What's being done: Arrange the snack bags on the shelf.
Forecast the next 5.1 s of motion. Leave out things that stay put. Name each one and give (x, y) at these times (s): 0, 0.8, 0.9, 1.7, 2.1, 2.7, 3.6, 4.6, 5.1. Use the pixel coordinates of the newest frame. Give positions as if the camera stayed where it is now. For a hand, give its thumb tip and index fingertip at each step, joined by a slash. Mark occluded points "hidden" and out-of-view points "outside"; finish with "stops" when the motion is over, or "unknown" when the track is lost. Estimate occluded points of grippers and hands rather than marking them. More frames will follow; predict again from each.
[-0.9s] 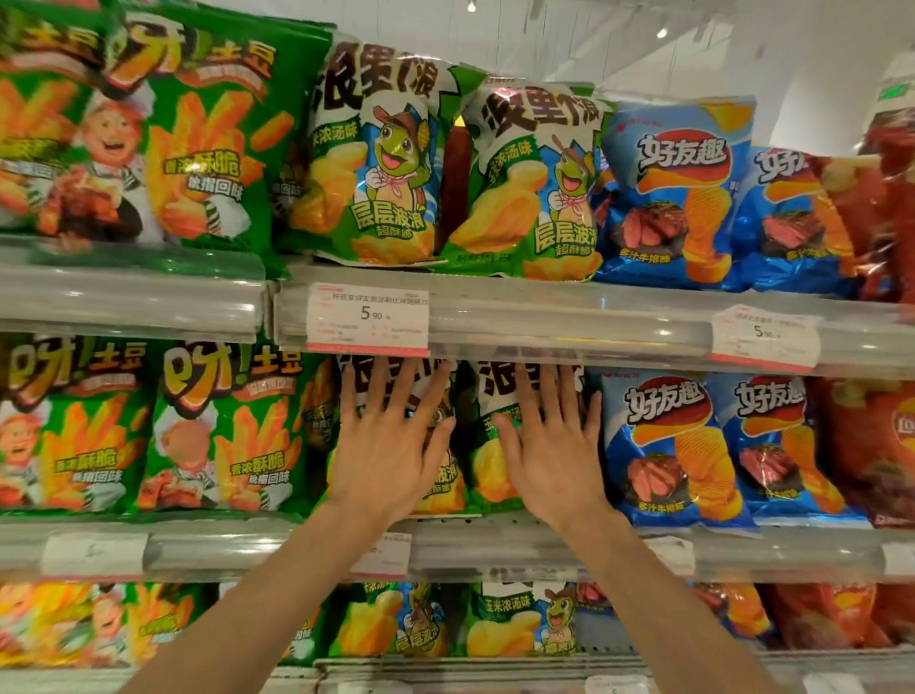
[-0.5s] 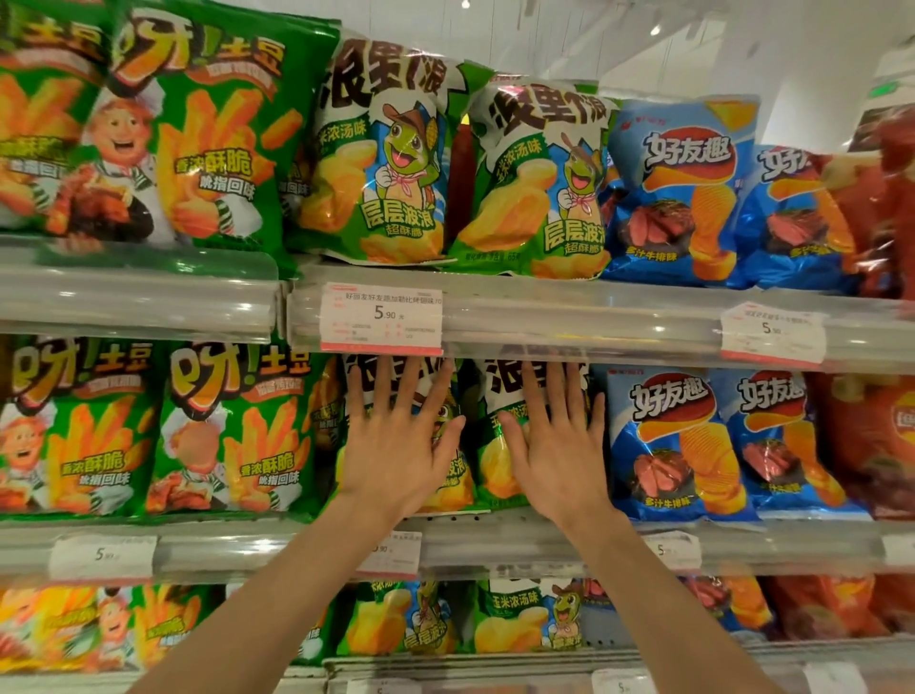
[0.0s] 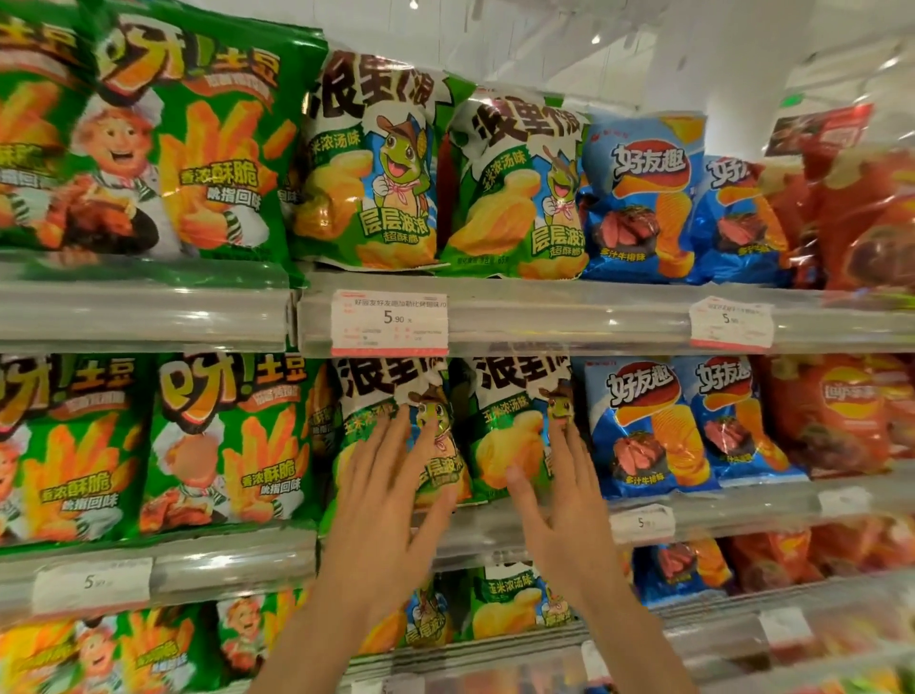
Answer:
left hand: (451, 485)/(430, 414) (609, 607)/(548, 532) (663, 590)/(593, 526) (668, 426)/(631, 384) (638, 384)/(606, 355) (633, 380)/(599, 345) (750, 410)/(729, 364) (721, 386)/(705, 345) (680, 404)/(661, 375)
right hand: (517, 471)/(556, 416) (655, 595)/(646, 529) (714, 591)/(692, 523) (719, 442)/(718, 385) (684, 457)/(656, 366) (669, 451)/(661, 354) (759, 428)/(755, 380) (755, 433)/(758, 368) (739, 399)/(737, 361)

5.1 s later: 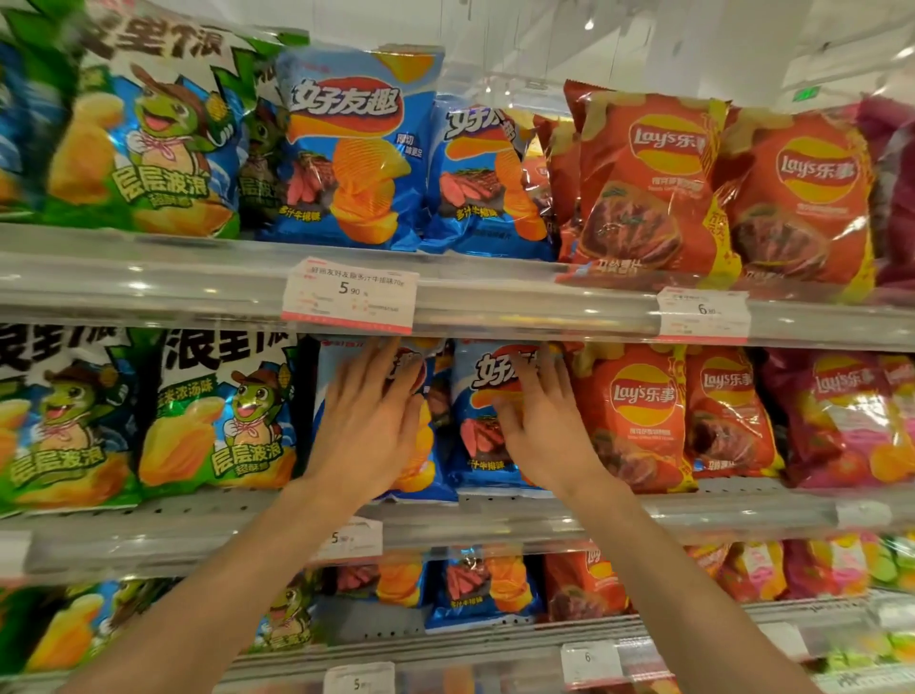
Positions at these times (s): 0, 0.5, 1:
left hand: (409, 399)/(410, 364) (421, 416)/(413, 363) (421, 416)/(406, 360)
right hand: (497, 396)/(513, 351) (458, 412)/(480, 364) (467, 417)/(482, 362)

